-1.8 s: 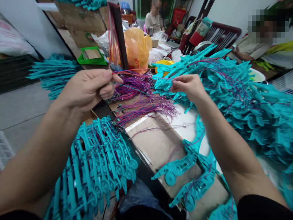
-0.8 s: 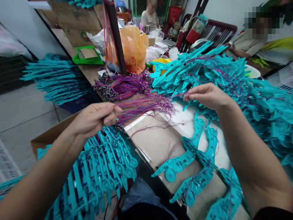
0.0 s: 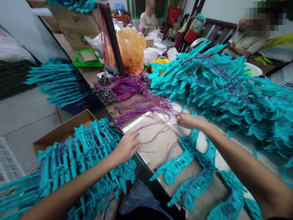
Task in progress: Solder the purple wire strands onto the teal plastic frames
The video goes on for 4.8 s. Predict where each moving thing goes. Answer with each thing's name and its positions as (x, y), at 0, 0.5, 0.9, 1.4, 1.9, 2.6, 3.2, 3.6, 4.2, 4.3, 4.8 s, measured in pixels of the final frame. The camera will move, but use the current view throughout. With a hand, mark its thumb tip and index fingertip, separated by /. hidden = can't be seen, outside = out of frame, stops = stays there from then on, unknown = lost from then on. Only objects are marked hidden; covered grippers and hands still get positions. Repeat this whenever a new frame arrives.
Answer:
purple wire strand: hidden hidden hidden hidden (149, 84) (153, 76) (148, 69) (147, 64) (140, 38) (142, 47) (158, 84)
left hand: (140, 144)/(141, 143) (135, 110)/(132, 111) (140, 102)/(135, 101) (145, 105)/(146, 105) (141, 63)/(140, 66) (140, 75)/(141, 75) (138, 66)/(136, 66) (136, 59)/(131, 61) (108, 26)/(105, 31) (120, 40)/(117, 44) (157, 94)/(159, 87)
right hand: (179, 124)/(179, 127) (181, 128)/(181, 129) (185, 132)/(185, 134) (176, 129)/(178, 131) (165, 101)/(165, 96) (159, 74)/(160, 77) (159, 74)/(159, 80) (161, 64)/(160, 72) (168, 62)/(168, 66) (164, 70)/(165, 74) (159, 76)/(161, 83)

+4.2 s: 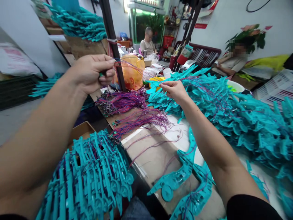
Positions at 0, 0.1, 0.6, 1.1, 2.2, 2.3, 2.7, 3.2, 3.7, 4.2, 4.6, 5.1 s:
purple wire strand: (137, 68) (139, 74) (152, 100) (153, 103) (172, 91) (173, 90) (159, 81) (138, 89) (143, 90) (220, 91) (291, 133) outside
left hand: (114, 63)/(113, 67) (122, 71)/(120, 75) (152, 109)/(153, 103) (151, 102)/(148, 103) (148, 78)/(153, 77) (144, 81)/(149, 80) (155, 70)/(153, 74) (135, 84)/(135, 88) (128, 85)/(130, 90) unknown
right hand: (160, 84)/(160, 86) (157, 89)/(158, 92) (153, 94)/(155, 99) (160, 106)/(156, 105) (198, 104)/(194, 103) (200, 106)/(196, 105) (167, 104)/(164, 102) (141, 84)/(142, 94) (158, 92)/(158, 91) (269, 106)/(256, 104) outside outside

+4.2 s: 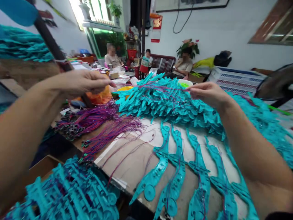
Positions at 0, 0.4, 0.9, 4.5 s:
purple wire strand: (150, 87) (191, 105) (205, 113) (185, 102)
right hand: (187, 91)/(183, 91) (225, 110)/(224, 111) (242, 123)/(238, 123) unknown

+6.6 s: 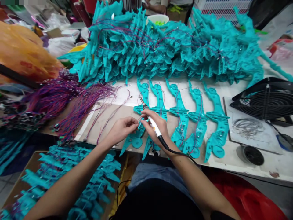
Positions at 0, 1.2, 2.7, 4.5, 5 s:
white soldering iron: (155, 126) (164, 132) (146, 127) outside (237, 168)
small round black tin: (251, 155) (251, 155) (139, 123) (275, 165) (252, 151)
left hand: (141, 125)/(138, 126) (133, 121)/(134, 124) (136, 122)/(136, 125) unknown
right hand: (143, 120)/(140, 112) (151, 121)/(150, 117) (144, 128)/(137, 117) (289, 165)/(280, 161) unknown

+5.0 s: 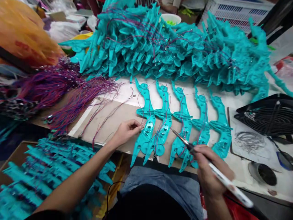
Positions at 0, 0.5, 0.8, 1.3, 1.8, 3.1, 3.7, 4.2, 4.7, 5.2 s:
white soldering iron: (241, 187) (177, 159) (177, 157) (178, 158) (177, 159) (177, 164) (173, 165) (174, 164) (209, 174) (214, 178)
purple wire with black connector: (143, 124) (142, 121) (144, 120) (145, 121) (145, 121) (142, 125) (140, 127) (141, 128) (143, 128) (158, 119)
left hand: (142, 127)/(141, 129) (145, 126)/(145, 128) (146, 126)/(146, 127) (146, 126)/(146, 127) (146, 126)/(146, 127) (143, 132)/(142, 134) (142, 132)/(142, 134) (141, 132)/(142, 134) (141, 133)/(142, 134) (158, 128)/(152, 127)

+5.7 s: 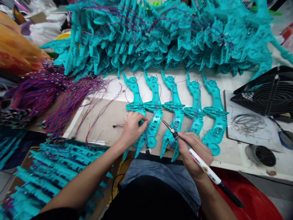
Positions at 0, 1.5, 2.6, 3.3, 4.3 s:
white soldering iron: (198, 159) (186, 161) (186, 161) (187, 161) (196, 161)
left hand: (147, 121)/(147, 122) (145, 128)/(146, 130) (145, 128)/(146, 130) (145, 128)/(146, 130) (139, 125)/(138, 124)
right hand: (178, 140)/(177, 134) (169, 143)/(165, 140) (169, 145)/(166, 140) (171, 145)/(168, 140) (178, 143)/(176, 137)

